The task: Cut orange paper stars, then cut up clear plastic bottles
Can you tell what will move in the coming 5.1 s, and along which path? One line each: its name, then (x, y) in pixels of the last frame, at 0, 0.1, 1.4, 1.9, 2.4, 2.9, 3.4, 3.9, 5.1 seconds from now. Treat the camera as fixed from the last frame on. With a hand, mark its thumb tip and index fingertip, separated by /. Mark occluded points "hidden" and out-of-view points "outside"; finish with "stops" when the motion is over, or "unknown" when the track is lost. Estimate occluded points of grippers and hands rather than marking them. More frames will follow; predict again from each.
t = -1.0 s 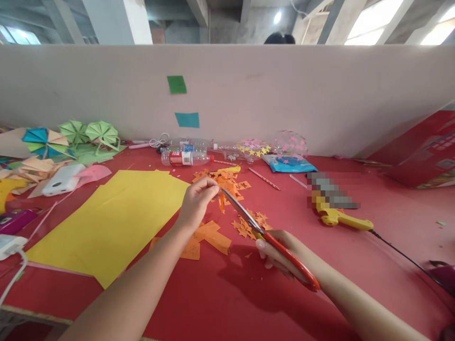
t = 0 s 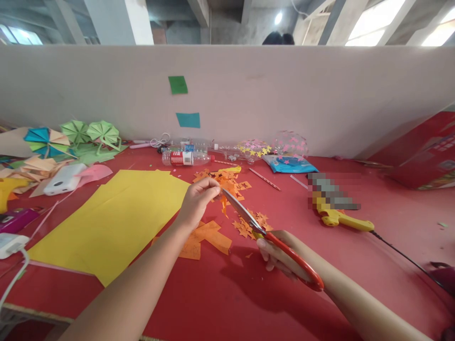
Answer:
red-handled scissors: (265, 235) (265, 235) (266, 234) (266, 234) (264, 234) (265, 234) (265, 234) (264, 234) (279, 214)
orange paper strip: (224, 197) (224, 197) (224, 190) (224, 188) (225, 200) (232, 197) (232, 193) (234, 197) (265, 228)
left hand: (219, 189)/(220, 194) (219, 188)/(220, 193) (220, 190)/(221, 197) (219, 190)/(219, 197) (220, 191)/(221, 200) (226, 191)/(227, 202) (227, 191)/(228, 200) (227, 192)/(228, 201) (240, 219)/(243, 228)
right hand: (251, 241)/(269, 260) (250, 244)/(270, 260) (250, 241)/(269, 258) (249, 246)/(270, 258) (249, 241)/(266, 258) (251, 239)/(263, 254) (248, 239)/(264, 257) (248, 242)/(264, 259) (262, 228)/(277, 237)

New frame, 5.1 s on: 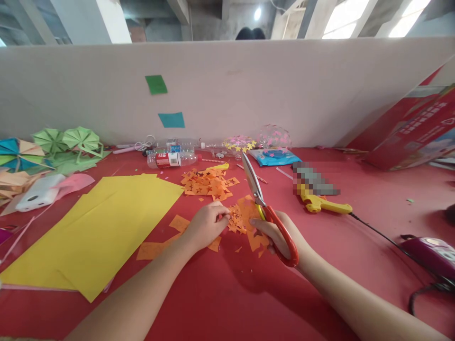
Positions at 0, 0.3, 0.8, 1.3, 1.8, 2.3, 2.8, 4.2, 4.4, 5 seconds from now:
red-handled scissors: (264, 207) (264, 207) (257, 216) (249, 226) stops
orange paper strip: (252, 222) (251, 222) (226, 204) (201, 189) (203, 188) stops
left hand: (228, 216)/(232, 224) (233, 217)/(235, 221) (224, 207)/(227, 207) (201, 186)/(199, 188) (204, 186)/(203, 183) stops
right hand: (249, 222)/(263, 229) (250, 223)/(262, 230) (242, 225)/(259, 237) (238, 242)/(262, 244) (238, 240)/(262, 241) (238, 236)/(253, 248) stops

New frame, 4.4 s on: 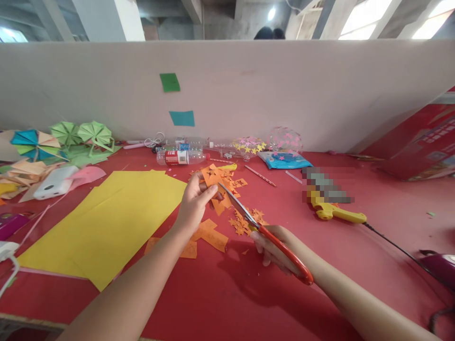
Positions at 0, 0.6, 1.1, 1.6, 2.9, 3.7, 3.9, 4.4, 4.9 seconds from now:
orange paper strip: (216, 187) (216, 189) (222, 188) (221, 186) (228, 192) (228, 191) (227, 191) (219, 188) (214, 187)
left hand: (219, 186)/(214, 179) (217, 185)/(215, 181) (218, 187)/(219, 193) (217, 187)/(218, 192) (224, 190)/(224, 198) (224, 191)/(224, 199) (223, 190)/(222, 200) (214, 187)/(213, 192) (215, 187)/(213, 192)

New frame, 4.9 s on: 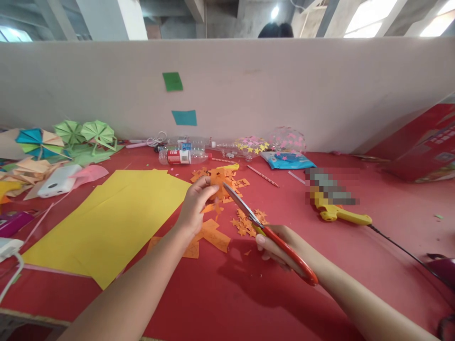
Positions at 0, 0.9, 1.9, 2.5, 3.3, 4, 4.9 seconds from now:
red-handled scissors: (264, 228) (262, 230) (269, 216) (264, 224) (263, 231) stops
orange paper strip: (216, 187) (214, 195) (228, 178) (217, 178) (211, 181) stops
left hand: (218, 187)/(215, 192) (217, 187)/(214, 193) (206, 177)/(207, 186) (224, 185)/(220, 202) (219, 186)/(216, 198) stops
right hand: (248, 235)/(265, 252) (247, 238)/(260, 253) (260, 217)/(269, 245) (250, 230)/(266, 249) (249, 236)/(263, 254) stops

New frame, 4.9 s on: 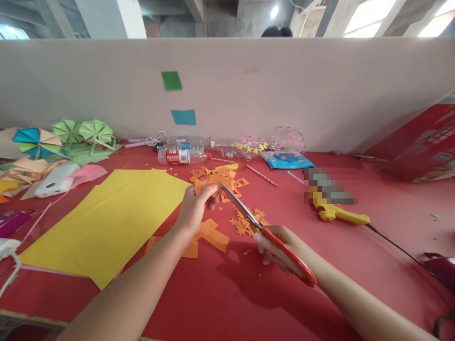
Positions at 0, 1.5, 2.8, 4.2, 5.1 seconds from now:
left hand: (217, 185)/(218, 196) (224, 191)/(226, 200) (216, 185)/(216, 192) (214, 186)/(213, 194) (214, 186)/(212, 193)

